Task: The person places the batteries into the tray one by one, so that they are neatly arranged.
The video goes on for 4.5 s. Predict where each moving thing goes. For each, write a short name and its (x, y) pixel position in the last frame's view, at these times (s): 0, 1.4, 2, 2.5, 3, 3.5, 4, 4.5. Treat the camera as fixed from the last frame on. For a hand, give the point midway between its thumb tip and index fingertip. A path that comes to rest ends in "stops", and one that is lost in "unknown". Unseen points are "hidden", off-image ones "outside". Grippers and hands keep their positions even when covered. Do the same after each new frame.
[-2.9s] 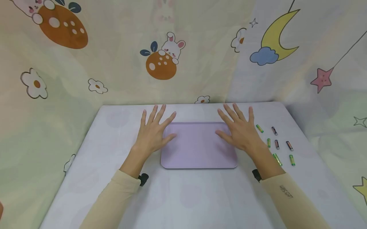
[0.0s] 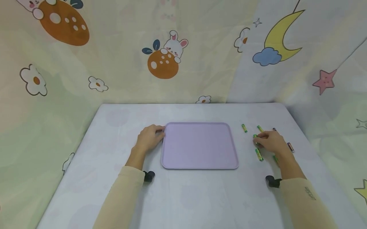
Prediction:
green AA battery: (256, 139) (194, 136) (173, 144) (167, 147) stops
right hand: (258, 139) (196, 135) (173, 144) (167, 146) (180, 142) (206, 135) (231, 131) (251, 137)

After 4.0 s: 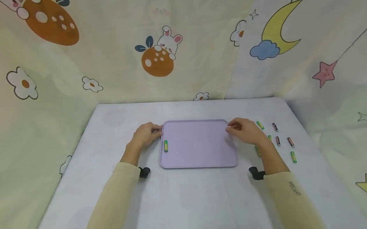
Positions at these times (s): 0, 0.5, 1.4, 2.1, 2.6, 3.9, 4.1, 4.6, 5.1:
green AA battery: (258, 151) (258, 151) (258, 151) (255, 149) (231, 139) (173, 146) (170, 146) (167, 146) (167, 146)
right hand: (229, 128) (250, 134) (262, 149) (256, 148) (233, 137) (173, 144) (171, 144) (175, 144) (200, 138)

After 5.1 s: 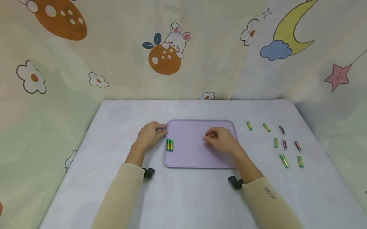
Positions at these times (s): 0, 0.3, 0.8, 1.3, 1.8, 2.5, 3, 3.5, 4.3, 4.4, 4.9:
green AA battery: (284, 161) (284, 161) (284, 161) (284, 161) (284, 162) (267, 152) (234, 138) (209, 137) (176, 146) stops
right hand: (206, 139) (225, 140) (255, 144) (280, 152) (289, 161) (269, 152) (236, 138) (211, 137) (177, 145) (176, 145) (195, 147)

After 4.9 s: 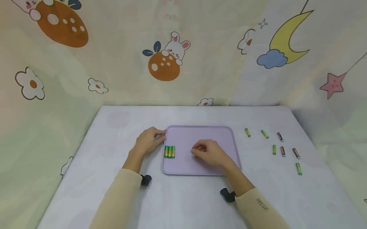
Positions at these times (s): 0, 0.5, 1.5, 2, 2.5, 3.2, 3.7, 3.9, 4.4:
green AA battery: (299, 169) (299, 169) (299, 169) (298, 169) (284, 163) (238, 147) (212, 145) (204, 145) (184, 150)
right hand: (193, 153) (224, 151) (299, 162) (302, 167) (287, 162) (240, 144) (214, 144) (205, 144) (186, 149)

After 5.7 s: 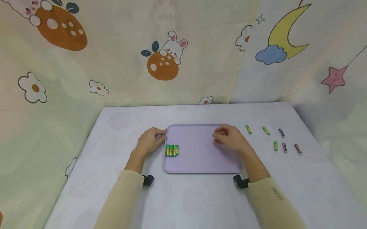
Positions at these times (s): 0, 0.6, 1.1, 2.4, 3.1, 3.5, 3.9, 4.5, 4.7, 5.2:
slim green battery: (248, 129) hidden hidden (230, 132) (202, 143) (187, 149) (179, 150) stops
right hand: (216, 135) (240, 125) (248, 124) (231, 131) (203, 142) (188, 148) (184, 149) (191, 147) (197, 145) (216, 142)

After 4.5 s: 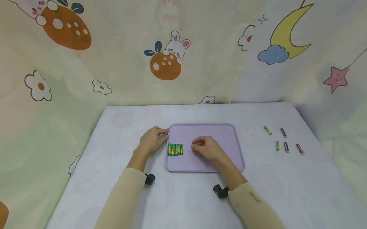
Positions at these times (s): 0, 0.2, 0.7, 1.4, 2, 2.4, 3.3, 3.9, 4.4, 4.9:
slim green battery: (268, 130) (268, 130) (268, 130) (268, 130) (268, 130) (268, 130) (267, 130) (263, 130) (245, 129) (223, 135)
right hand: (193, 146) (199, 145) (219, 141) (241, 135) (267, 129) (273, 127) (271, 131) (265, 128) (247, 128) (226, 134)

